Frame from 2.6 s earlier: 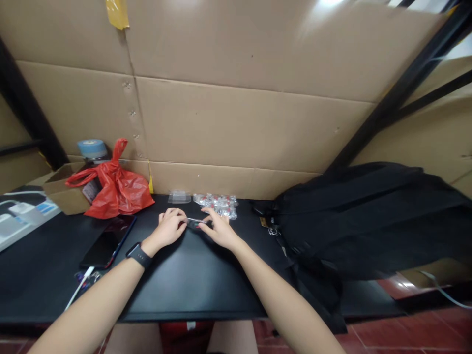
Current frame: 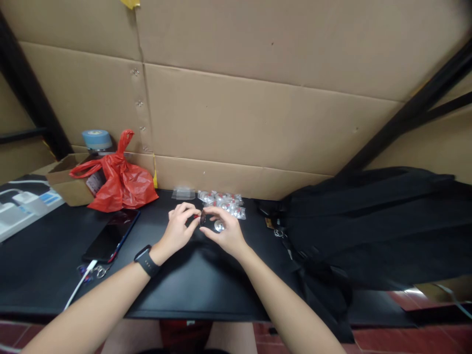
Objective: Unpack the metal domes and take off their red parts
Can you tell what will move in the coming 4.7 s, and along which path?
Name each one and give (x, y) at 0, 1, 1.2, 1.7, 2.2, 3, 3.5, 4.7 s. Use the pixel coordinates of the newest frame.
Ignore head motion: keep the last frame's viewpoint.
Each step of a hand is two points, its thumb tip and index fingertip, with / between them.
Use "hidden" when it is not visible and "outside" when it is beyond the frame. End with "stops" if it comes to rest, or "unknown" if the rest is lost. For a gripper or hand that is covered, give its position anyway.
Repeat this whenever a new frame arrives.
shiny metal dome: (203, 218) (205, 221) (204, 220) (203, 221) (204, 220) (203, 222) (204, 230) (198, 236)
shiny metal dome: (219, 226) (219, 226) (219, 226) (219, 226) (219, 226) (219, 226) (219, 226) (207, 218)
small red pin: (199, 215) (203, 222) (203, 221) (202, 222) (203, 222) (202, 220) (206, 230) (198, 234)
left hand: (199, 218)/(202, 218) (202, 219)/(204, 219) (201, 219)/(202, 221) (200, 221)/(202, 222) (201, 220)/(203, 222) (201, 221)/(202, 222) (181, 210)/(182, 212) (199, 220)/(199, 221)
right hand: (202, 229)/(203, 213) (205, 232)/(208, 214) (206, 233)/(209, 213) (204, 234)/(208, 214) (205, 232)/(210, 214) (205, 219)/(203, 225) (208, 223)/(208, 228) (207, 227)/(209, 216)

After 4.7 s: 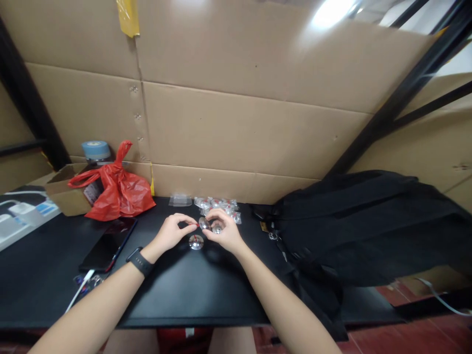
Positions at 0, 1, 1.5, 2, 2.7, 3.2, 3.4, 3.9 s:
shiny metal dome: (196, 242) (196, 242) (196, 242) (196, 242) (195, 243) (196, 243) (194, 239) (198, 225)
shiny metal dome: (204, 223) (200, 225) (200, 225) (200, 223) (204, 235) (205, 237) (204, 236) (201, 224)
small red pin: (195, 241) (195, 241) (195, 241) (195, 241) (195, 239) (195, 233) (195, 231) (195, 224)
small red pin: (198, 225) (198, 226) (197, 225) (197, 222) (208, 234) (207, 234) (207, 233) (206, 224)
left hand: (196, 226)/(196, 226) (197, 227)/(200, 228) (196, 227)/(198, 227) (196, 223)/(197, 224) (197, 238)/(194, 243) (199, 239)/(198, 244) (196, 233)/(196, 239) (194, 221)/(196, 224)
right hand: (203, 233)/(205, 222) (199, 236)/(204, 225) (197, 235)/(204, 224) (202, 225)/(200, 226) (211, 231)/(210, 232) (207, 238)/(204, 237) (206, 235)/(203, 236) (201, 223)/(204, 224)

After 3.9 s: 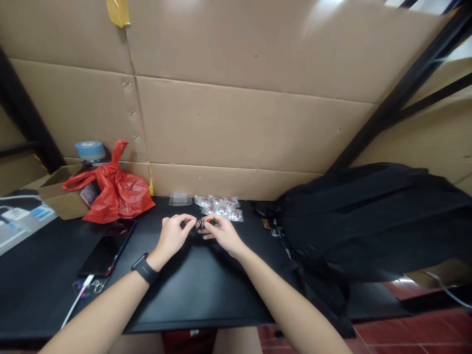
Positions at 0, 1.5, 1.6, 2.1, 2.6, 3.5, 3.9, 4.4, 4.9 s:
shiny metal dome: (199, 225) (208, 219) (208, 219) (209, 219) (209, 219) (212, 219) (212, 220) (218, 238) (214, 239)
shiny metal dome: (203, 224) (210, 219) (210, 219) (210, 219) (210, 219) (213, 219) (213, 220) (220, 237) (216, 238)
small red pin: (196, 224) (202, 217) (202, 217) (203, 218) (202, 218) (206, 218) (207, 219) hidden hidden
small red pin: (207, 223) (214, 219) (214, 218) hidden hidden (218, 219) (217, 219) (219, 235) (213, 237)
small clear plastic bag: hidden (181, 201) (181, 201) (181, 201) (182, 204) (198, 233) stops
left hand: (195, 220)/(197, 223) (183, 215)/(182, 208) (184, 215)/(182, 209) (182, 216)/(183, 210) (180, 216)/(183, 210) (195, 235)/(199, 233) (201, 240)/(197, 240) (196, 253)/(207, 245) (189, 258)/(205, 252)
right hand: (202, 223)/(205, 223) (206, 227)/(206, 211) (205, 227)/(206, 212) (206, 227)/(206, 212) (206, 227)/(206, 211) (211, 228)/(206, 212) (213, 228)/(206, 212) (215, 249)/(208, 236) (208, 253)/(208, 244)

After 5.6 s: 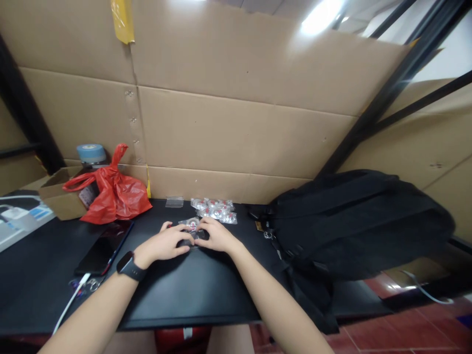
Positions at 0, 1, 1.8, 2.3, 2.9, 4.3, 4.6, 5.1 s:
shiny metal dome: (193, 227) (194, 230) (206, 223) stops
shiny metal dome: (194, 226) (196, 229) (207, 222) stops
shiny metal dome: (214, 230) (214, 230) (214, 230) (214, 231) (218, 240) (195, 228) (194, 229) (200, 240)
small red pin: hidden hidden (170, 228) (171, 232) (185, 230) (192, 227) (193, 230) (202, 238)
small clear plastic bag: (191, 229) (197, 233) (208, 224) stops
left hand: (187, 250)/(195, 246) (191, 238)/(191, 229) (167, 225)/(168, 225) (172, 229)/(170, 231) (186, 230)/(186, 231) (191, 226)/(191, 228) (187, 225)/(188, 224) (172, 234)/(173, 236)
right hand: (195, 243)/(194, 233) (200, 234)/(196, 227) (213, 228)/(216, 224) (215, 237)/(216, 228) (222, 252)/(216, 237) (196, 226)/(195, 229) (197, 227)/(196, 230) (210, 243)/(210, 234)

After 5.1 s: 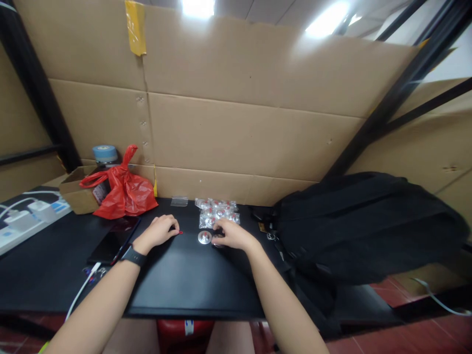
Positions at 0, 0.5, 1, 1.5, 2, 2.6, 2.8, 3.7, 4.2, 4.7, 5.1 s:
shiny metal dome: (204, 237) (204, 237) (204, 237) (204, 237) (204, 237) (204, 237) (204, 237) (204, 237) (204, 237) (202, 238) (201, 228)
shiny metal dome: (219, 243) (234, 251) (229, 247) (217, 242) (209, 228) (198, 225) (199, 225) (199, 222) (199, 229) (194, 232) (197, 229)
small red pin: (205, 236) (205, 236) (205, 236) (205, 236) hidden hidden hidden hidden hidden (205, 233) (203, 224)
small red pin: (179, 233) (191, 227) (191, 227) (192, 227) (192, 226) (195, 225) (196, 224) (196, 223) (199, 227) (192, 230) (194, 228)
left hand: (177, 231)/(178, 233) (190, 228)/(188, 230) (192, 227)/(192, 228) (193, 227)/(192, 229) (192, 226)/(192, 227) (195, 227)/(196, 227) (196, 226)/(196, 227) (196, 223)/(196, 222) (201, 233)/(202, 230) (191, 229)/(192, 232) (196, 227)/(195, 229)
right hand: (213, 241)/(213, 232) (224, 256)/(219, 237) (233, 259)/(224, 241) (223, 252)/(215, 240) (208, 240)/(201, 226) (196, 235)/(198, 220) (196, 235)/(198, 222) (201, 224)/(197, 229) (202, 226)/(201, 232) (205, 236)/(203, 237) (199, 227)/(202, 228)

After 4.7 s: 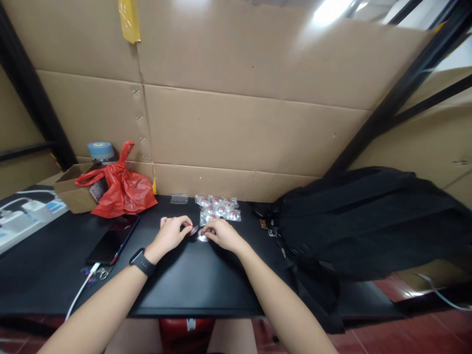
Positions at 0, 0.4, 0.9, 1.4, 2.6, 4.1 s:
shiny metal dome: (203, 236) (202, 226) (204, 224) (204, 226) (194, 233) (193, 231)
shiny metal dome: (194, 230) (198, 227) (202, 223) (201, 226) (193, 234) (191, 230)
small clear plastic bag: (179, 200) (179, 200) (179, 200) (188, 215) (189, 232) (191, 230)
left hand: (191, 227)/(192, 230) (196, 225)/(196, 227) (192, 220)/(192, 218) (187, 231)/(188, 231) (181, 258)/(198, 252) (185, 229)/(187, 221)
right hand: (205, 234)/(203, 235) (199, 225)/(202, 226) (200, 233)/(197, 219) (202, 235)/(196, 222) (197, 237)/(196, 230) (194, 238)/(191, 231)

